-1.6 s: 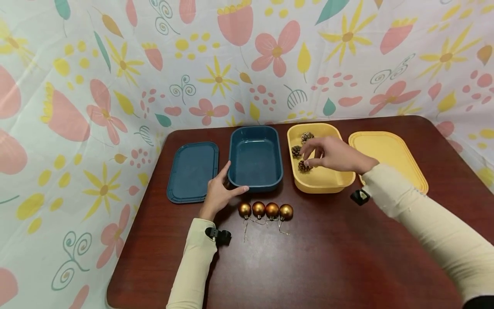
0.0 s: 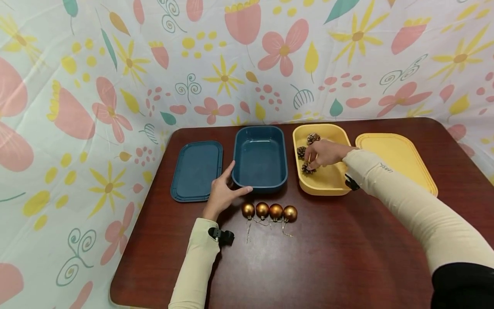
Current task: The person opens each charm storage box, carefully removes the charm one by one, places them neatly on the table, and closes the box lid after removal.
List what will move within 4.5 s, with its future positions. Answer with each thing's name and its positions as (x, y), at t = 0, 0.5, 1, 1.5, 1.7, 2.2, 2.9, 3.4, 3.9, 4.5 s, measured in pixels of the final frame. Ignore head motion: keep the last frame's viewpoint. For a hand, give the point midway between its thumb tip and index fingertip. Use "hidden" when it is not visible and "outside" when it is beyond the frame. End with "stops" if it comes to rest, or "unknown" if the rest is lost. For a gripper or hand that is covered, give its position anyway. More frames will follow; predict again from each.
dark brown pine cone: (308, 169) (308, 167) (311, 165) (312, 164) (312, 163) (311, 165) (309, 166) (311, 169) (320, 172) (321, 192)
right hand: (315, 166) (313, 166) (316, 168) (318, 164) (320, 164) (318, 164) (317, 162) (318, 165) (327, 168) (329, 188)

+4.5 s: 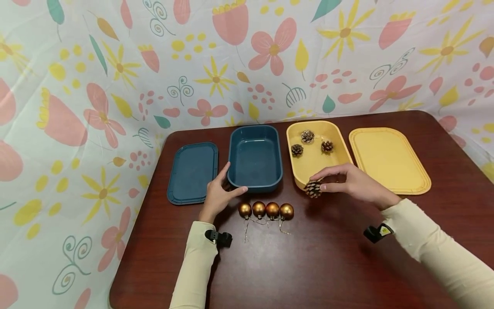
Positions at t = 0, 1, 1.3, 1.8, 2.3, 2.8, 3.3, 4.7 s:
dark brown pine cone: (313, 189) (312, 213) (311, 211) stops
right hand: (322, 184) (321, 208) (321, 207) (321, 206) (321, 204) (322, 204) (323, 204) (306, 143)

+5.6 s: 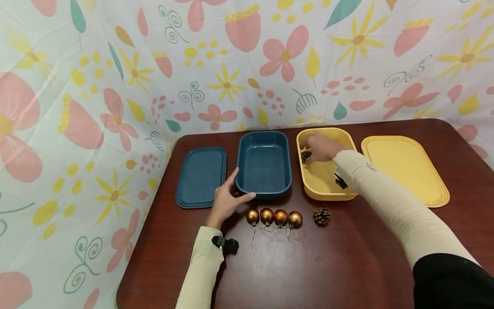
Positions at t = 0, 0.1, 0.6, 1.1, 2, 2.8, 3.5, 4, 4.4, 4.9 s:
golden brown pine cone: (306, 155) (307, 155) (306, 152) (309, 149) (312, 147) (316, 154) (331, 179) (338, 193) (345, 202) (344, 212)
right hand: (312, 157) (313, 158) (312, 158) (313, 154) (317, 144) (326, 149) (339, 176) (348, 192) (356, 201) (349, 211)

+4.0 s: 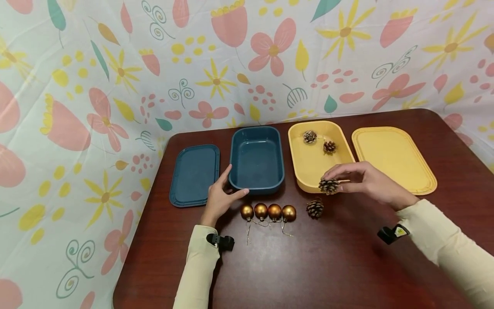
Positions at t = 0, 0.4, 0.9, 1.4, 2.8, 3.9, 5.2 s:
golden brown pine cone: (329, 185) (336, 194) (335, 204) (334, 209) (331, 206) (330, 209) (329, 210)
right hand: (339, 184) (347, 193) (340, 203) (341, 209) (338, 206) (338, 208) (342, 178)

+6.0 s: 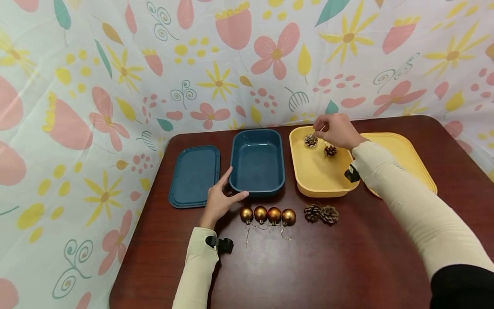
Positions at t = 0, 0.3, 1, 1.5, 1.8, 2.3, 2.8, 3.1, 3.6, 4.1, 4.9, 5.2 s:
white-tipped pine cone: (310, 141) (310, 141) (311, 140) (309, 139) (310, 138) (311, 134) (310, 129) (311, 132) (320, 136) (347, 143) (362, 165) (366, 176)
right hand: (322, 132) (322, 130) (318, 142) (315, 142) (316, 140) (315, 135) (315, 129) (316, 129) (329, 132) (355, 137) (375, 159) (376, 170)

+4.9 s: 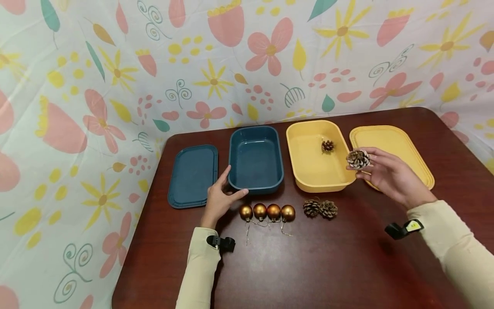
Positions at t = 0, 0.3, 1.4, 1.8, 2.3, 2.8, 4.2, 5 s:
white-tipped pine cone: (358, 160) (363, 171) (351, 201) (349, 203) (348, 206) stops
right hand: (371, 153) (372, 164) (356, 199) (353, 202) (352, 205) stops

